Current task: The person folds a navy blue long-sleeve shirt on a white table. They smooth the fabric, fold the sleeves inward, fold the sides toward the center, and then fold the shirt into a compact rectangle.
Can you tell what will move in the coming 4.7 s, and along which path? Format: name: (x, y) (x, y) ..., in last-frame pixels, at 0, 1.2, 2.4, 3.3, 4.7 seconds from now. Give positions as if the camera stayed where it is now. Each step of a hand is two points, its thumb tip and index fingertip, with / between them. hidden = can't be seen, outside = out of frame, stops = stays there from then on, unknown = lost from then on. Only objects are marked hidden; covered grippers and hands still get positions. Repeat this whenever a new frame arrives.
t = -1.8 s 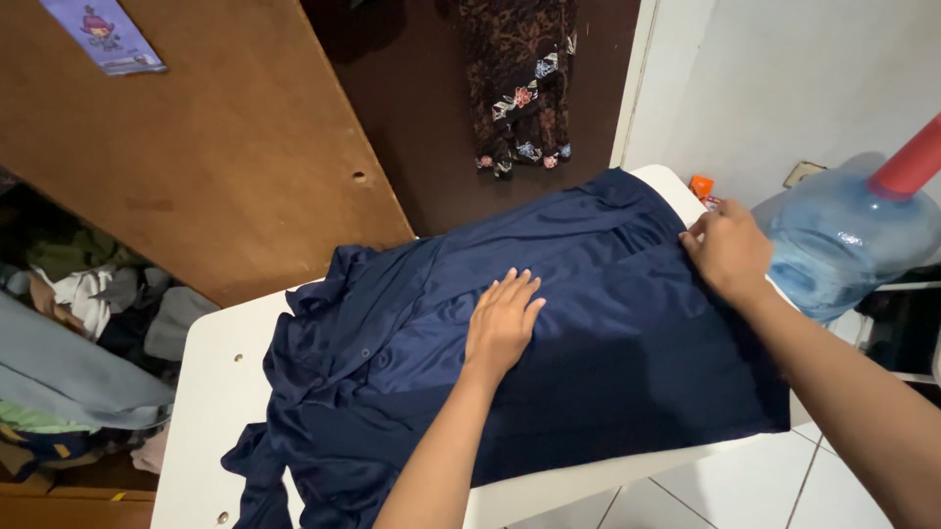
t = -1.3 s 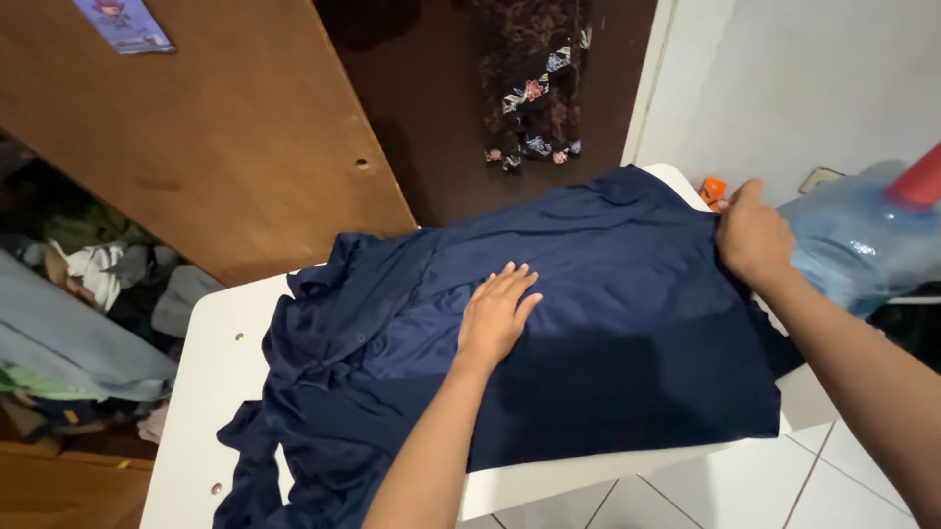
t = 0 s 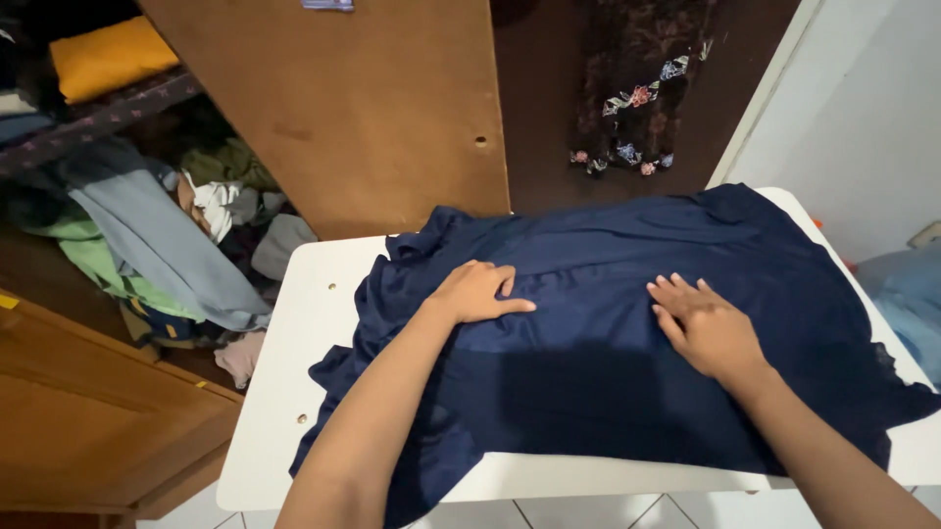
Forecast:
navy blue long-sleeve shirt: (588, 338) (589, 333) (564, 320) (566, 319) (565, 327)
left hand: (532, 308)/(499, 295) (592, 321)/(601, 285) (377, 261)/(367, 274) (388, 289)/(379, 277) (366, 339)/(343, 313)
right hand: (657, 312)/(649, 286) (748, 290)/(793, 260) (550, 295)/(572, 252) (550, 297)/(570, 260) (524, 305)/(519, 296)

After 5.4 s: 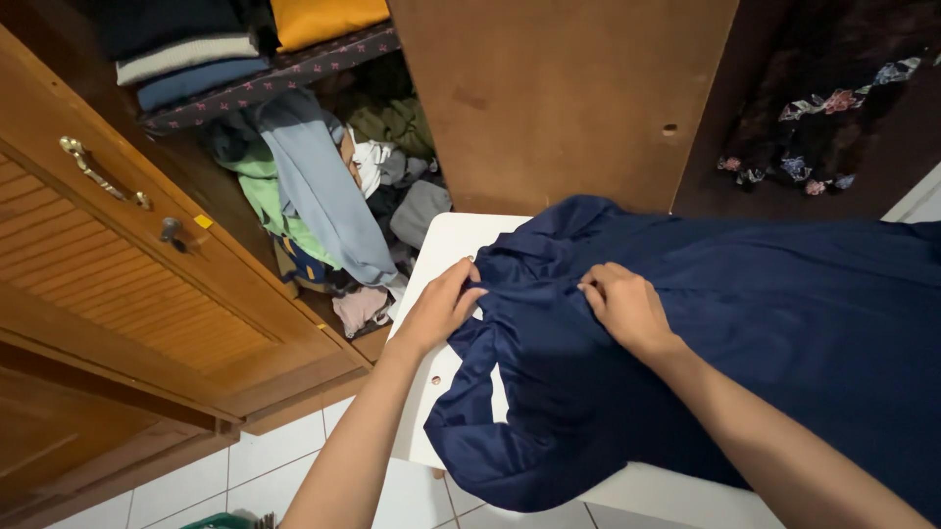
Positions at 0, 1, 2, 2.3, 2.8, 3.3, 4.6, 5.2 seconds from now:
navy blue long-sleeve shirt: (713, 345) (705, 338) (690, 335) (696, 337) (690, 338) (694, 334) (721, 350) (743, 371)
left hand: (484, 293)/(475, 283) (463, 268)/(464, 282) (513, 243)/(502, 233) (496, 220)/(497, 226) (504, 258)/(493, 250) (518, 248)/(493, 247) (542, 239)/(539, 235) (523, 238)/(517, 242)
right hand: (586, 289)/(586, 289) (551, 286)/(553, 310) (583, 194)/(585, 210) (587, 191)/(604, 192) (568, 203)/(588, 207) (542, 228)/(548, 220) (738, 220)/(742, 211) outside

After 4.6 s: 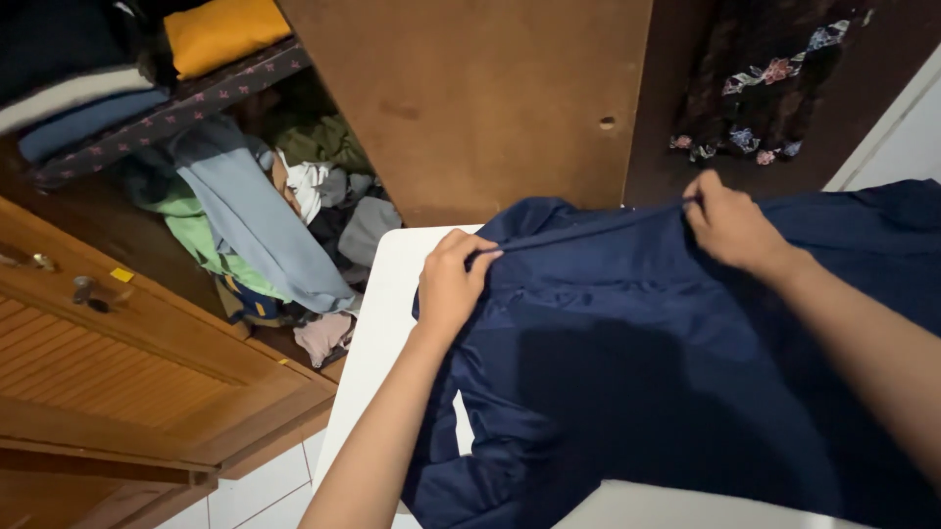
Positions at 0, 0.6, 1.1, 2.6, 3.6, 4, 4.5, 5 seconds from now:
navy blue long-sleeve shirt: (691, 350) (716, 368) (732, 358) (737, 356) (750, 364) (727, 368) (714, 357) (725, 345)
left hand: (494, 254)/(491, 251) (476, 253)/(470, 258) (486, 269)/(483, 269) (632, 214)/(604, 221) (649, 354)/(657, 349) (606, 275)/(606, 264) (575, 230)/(575, 210) (587, 223)/(561, 204)
right hand: (693, 209)/(696, 199) (924, 209)/(910, 224) outside outside outside (923, 294)/(940, 304) (887, 199)/(912, 212) (882, 159)/(908, 178)

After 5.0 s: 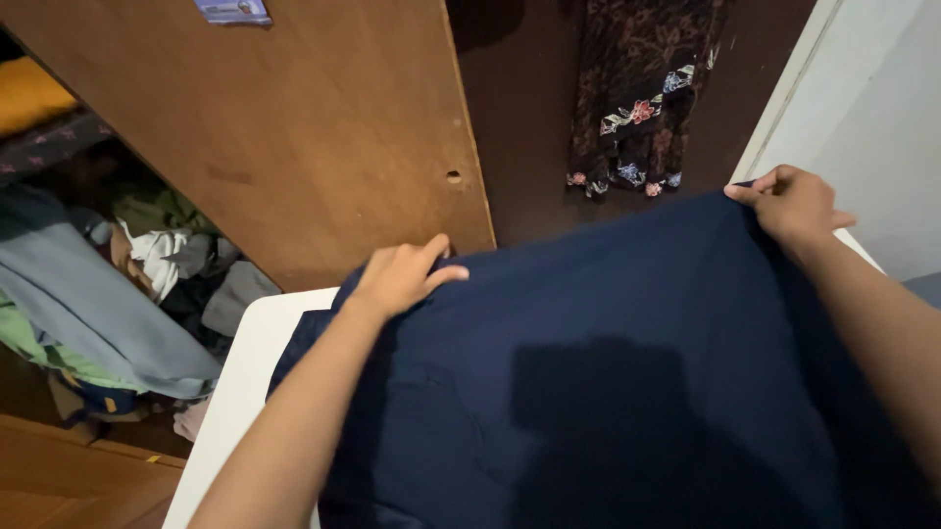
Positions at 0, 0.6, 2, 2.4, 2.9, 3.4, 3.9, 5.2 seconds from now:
navy blue long-sleeve shirt: (610, 382) (608, 389) (593, 420) (569, 426) (572, 407) (595, 404) (592, 423) (609, 410)
left hand: (463, 274)/(439, 255) (352, 274)/(372, 247) (419, 331)/(404, 334) (361, 385)/(350, 316) (388, 357)/(352, 304) (524, 337)/(511, 304) (674, 428)/(645, 369) (506, 418)/(455, 346)
right hand: (729, 188)/(752, 205) (794, 190)/(804, 193) (542, 361)/(554, 328) (536, 360)/(553, 317) (522, 372)/(543, 321) (585, 337)/(600, 301) (779, 412)/(770, 366) (704, 323)/(744, 277)

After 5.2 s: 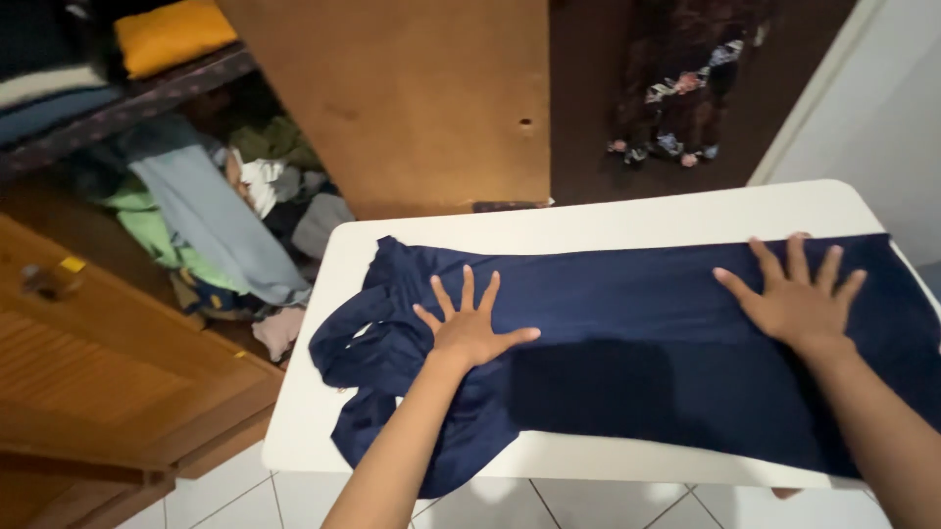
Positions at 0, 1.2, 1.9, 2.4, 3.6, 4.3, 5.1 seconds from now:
left hand: (535, 337)/(493, 279) (490, 312)/(497, 293) (517, 291)/(503, 278) (515, 286)/(507, 280) (527, 285)/(516, 285) (535, 268)/(524, 261) (517, 344)/(579, 315)
right hand: (720, 278)/(763, 242) (657, 215)/(660, 216) (931, 356)/(845, 349) (897, 314)/(849, 280) (880, 295)/(924, 318) (877, 289)/(915, 253) (884, 291)/(900, 236)

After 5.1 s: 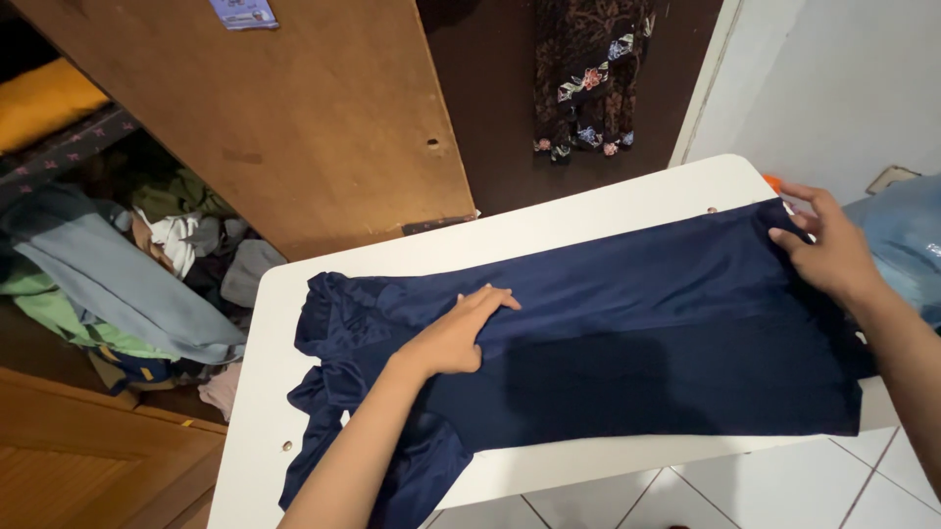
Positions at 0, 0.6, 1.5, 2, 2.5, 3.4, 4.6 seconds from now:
navy blue long-sleeve shirt: (566, 341) (566, 340) (566, 345) (562, 336) (566, 339) (569, 336) (570, 314)
left hand: (460, 351)/(514, 312) (464, 298)/(465, 279) (382, 283)/(359, 285) (361, 265)/(356, 263) (484, 336)/(484, 289) (564, 376)/(558, 364) (558, 343)/(533, 334)
right hand: (781, 241)/(785, 189) (760, 245)/(775, 230) (484, 305)/(483, 279) (475, 317)/(487, 277) (665, 267)/(701, 235) (722, 260)/(748, 246) (815, 326)/(799, 304)

